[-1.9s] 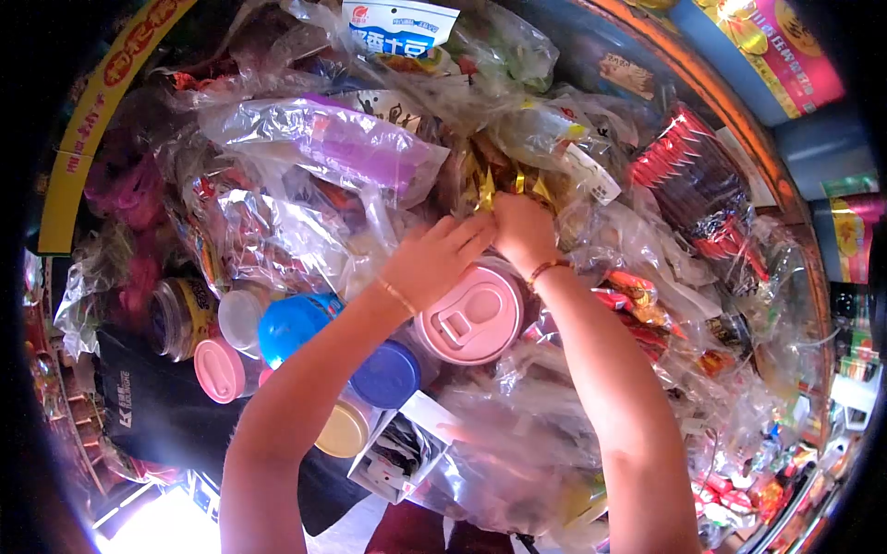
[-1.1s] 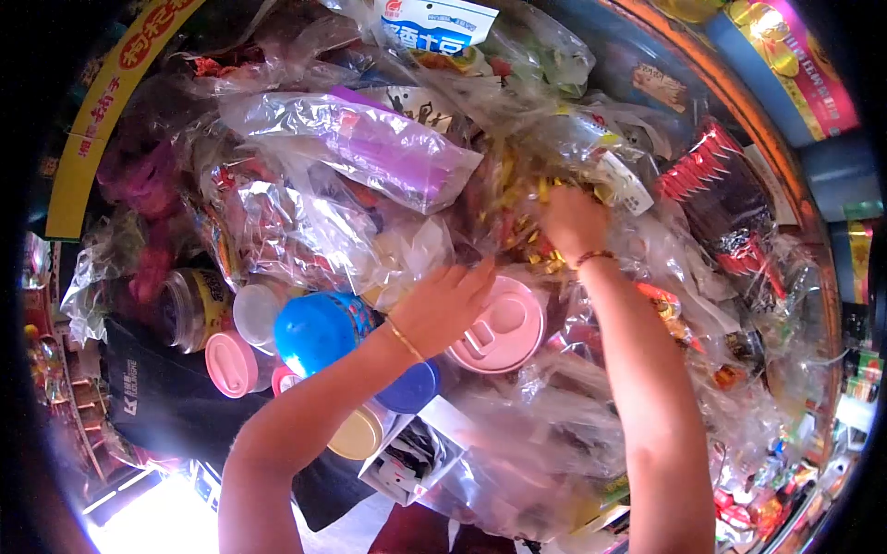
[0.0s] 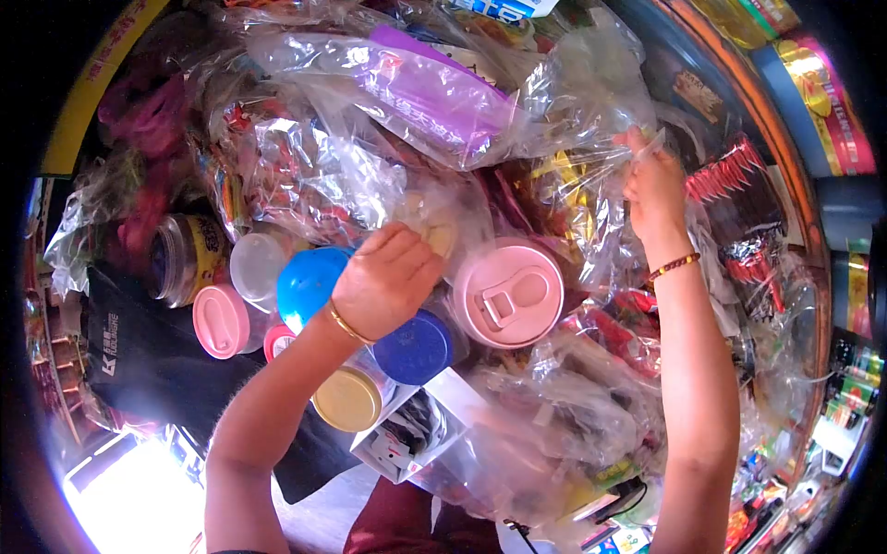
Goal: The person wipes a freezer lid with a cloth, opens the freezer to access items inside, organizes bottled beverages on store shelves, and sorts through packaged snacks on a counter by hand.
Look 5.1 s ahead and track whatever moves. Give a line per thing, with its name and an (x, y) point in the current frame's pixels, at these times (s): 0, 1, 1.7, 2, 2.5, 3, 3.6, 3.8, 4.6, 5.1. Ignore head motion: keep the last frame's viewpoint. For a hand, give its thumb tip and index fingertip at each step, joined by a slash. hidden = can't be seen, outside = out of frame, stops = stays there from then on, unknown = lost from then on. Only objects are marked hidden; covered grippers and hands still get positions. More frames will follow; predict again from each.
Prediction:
clear snack bag with purple header: (423, 94) (449, 99) stops
clear bag of red-wrapped snacks: (302, 173) (302, 173) (302, 173) (302, 173) (302, 173) (309, 170) (306, 161) (277, 170) (277, 168) (289, 165)
left hand: (423, 281)/(434, 265) (485, 250)/(494, 239) (476, 258)/(473, 253) (473, 305)/(496, 274) (434, 207)/(415, 127) (265, 188)/(229, 138) (275, 183)/(249, 119) (242, 217)/(237, 173) (265, 240)/(274, 198) (276, 253)/(282, 237)
right hand: (629, 129)/(614, 142) (634, 151)/(634, 143) (545, 194)/(542, 189) (549, 328)/(546, 321) (565, 458)/(560, 453) (538, 487)/(540, 475) (350, 198)/(356, 175) (353, 250)/(329, 228) (299, 250)/(355, 234) (384, 172)/(381, 182)

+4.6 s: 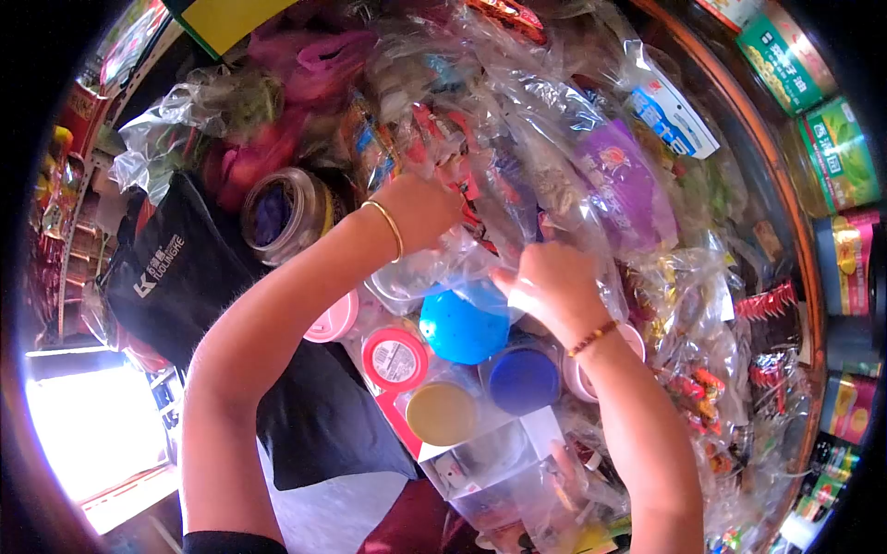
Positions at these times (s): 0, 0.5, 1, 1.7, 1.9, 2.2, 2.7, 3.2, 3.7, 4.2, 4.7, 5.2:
clear snack bag with purple header: (604, 187) (604, 187) (604, 187) (562, 189) (566, 190) (557, 176) (604, 188) stops
clear bag of red-wrapped snacks: (464, 187) (475, 190) (463, 171) (452, 162) (452, 167) (457, 175) (466, 174) (471, 182) stops
black fabric bag with white logo: (249, 339) (249, 339) (249, 339) (249, 339) (249, 339) (249, 339) (249, 339) (249, 339) (249, 339) (237, 399) (235, 421) (240, 382)
left hand: (441, 249)/(460, 214) (441, 264)/(452, 252) (493, 289)/(491, 257) (498, 278)/(490, 248) (492, 274)/(489, 245) (494, 274)/(491, 248) (497, 273)/(492, 241) (396, 327)/(400, 304) (316, 535)/(319, 535) (352, 540)/(353, 533) (329, 543)/(326, 533) (262, 346)/(258, 322)
right hand: (494, 276)/(538, 280) (574, 239)/(567, 246) (530, 234)/(537, 210) (529, 222)/(531, 207) (520, 232)/(526, 209) (586, 207)/(591, 175) (695, 214)/(683, 218) (640, 461)/(628, 456) outside outside outside outside

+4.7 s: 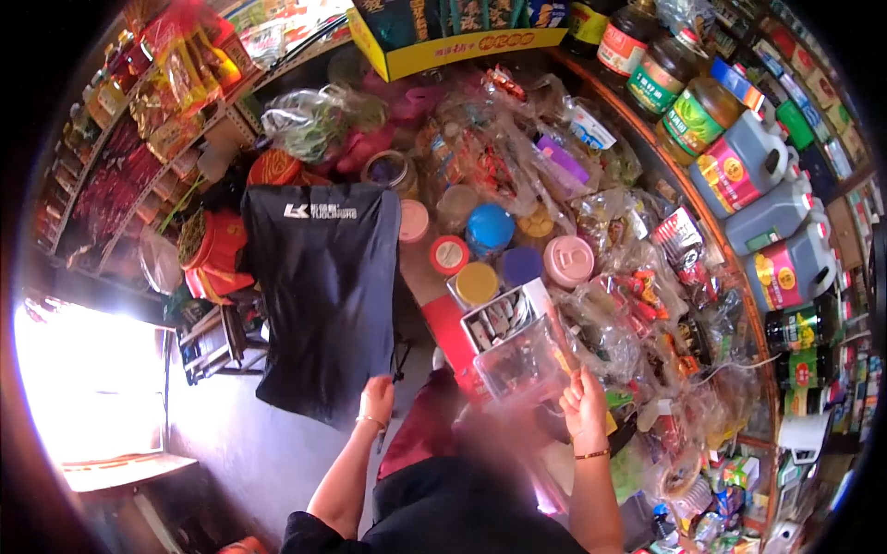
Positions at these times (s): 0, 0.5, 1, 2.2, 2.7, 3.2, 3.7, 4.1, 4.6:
clear snack bag with purple header: (554, 163) (554, 163) (554, 163) (550, 157) (551, 195) (546, 192) (549, 180) (550, 186) (553, 175)
black fabric bag with white logo: (326, 298) (333, 280) (307, 281) hidden hidden hidden hidden hidden hidden
left hand: (390, 384)/(389, 377) (400, 208)/(400, 197) (366, 201)/(359, 192) (525, 99)/(529, 90) (540, 125)/(549, 124) (547, 132)/(552, 122) (498, 132)/(495, 118) (519, 116)/(519, 121) (543, 127)/(550, 114)
right hand: (587, 368)/(579, 378) (608, 306)/(597, 314) (582, 266)/(573, 273) (579, 166)/(577, 172) (594, 184)/(597, 185) (591, 195)/(586, 202) (580, 203)/(578, 201) (587, 208)/(586, 208) (583, 190)/(589, 194)

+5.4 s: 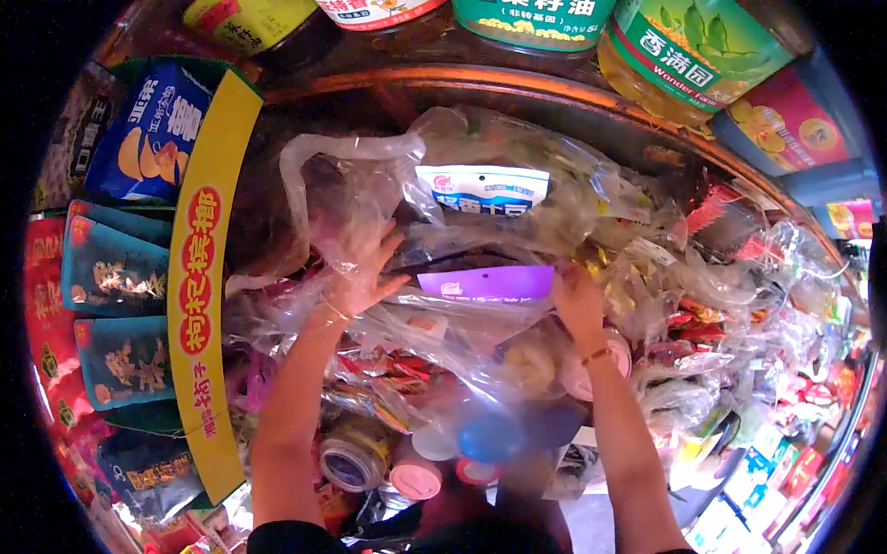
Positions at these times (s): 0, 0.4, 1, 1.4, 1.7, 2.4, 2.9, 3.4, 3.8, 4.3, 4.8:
clear snack bag with purple header: (482, 294) (488, 275) (490, 289) (488, 289) (488, 291) (494, 263) (494, 275) (484, 273) (485, 269) (491, 279) (491, 279)
clear bag of red-wrapped snacks: (395, 371) (395, 371) (427, 377) (425, 375) (425, 375) (425, 375) (425, 375) (425, 375) (414, 372) (394, 368) (398, 373)
left hand: (395, 255)/(391, 224) (396, 208)/(389, 189) (409, 373)/(411, 366) (399, 334)/(395, 306) (383, 290)/(387, 275) (417, 274)/(412, 267) (405, 297)/(413, 286) (408, 271)/(409, 264) (445, 380)/(458, 363) (431, 384)/(438, 353) (441, 424)/(439, 399)
right hand: (554, 277)/(566, 272) (557, 289)/(551, 290) (496, 402)/(492, 383) (553, 313)/(555, 315) (557, 337)/(564, 320) (554, 314)/(561, 306) (555, 336)/(555, 314) (558, 308)/(570, 284) (525, 317)/(523, 303) (478, 406)/(491, 382) (477, 404)/(496, 397)

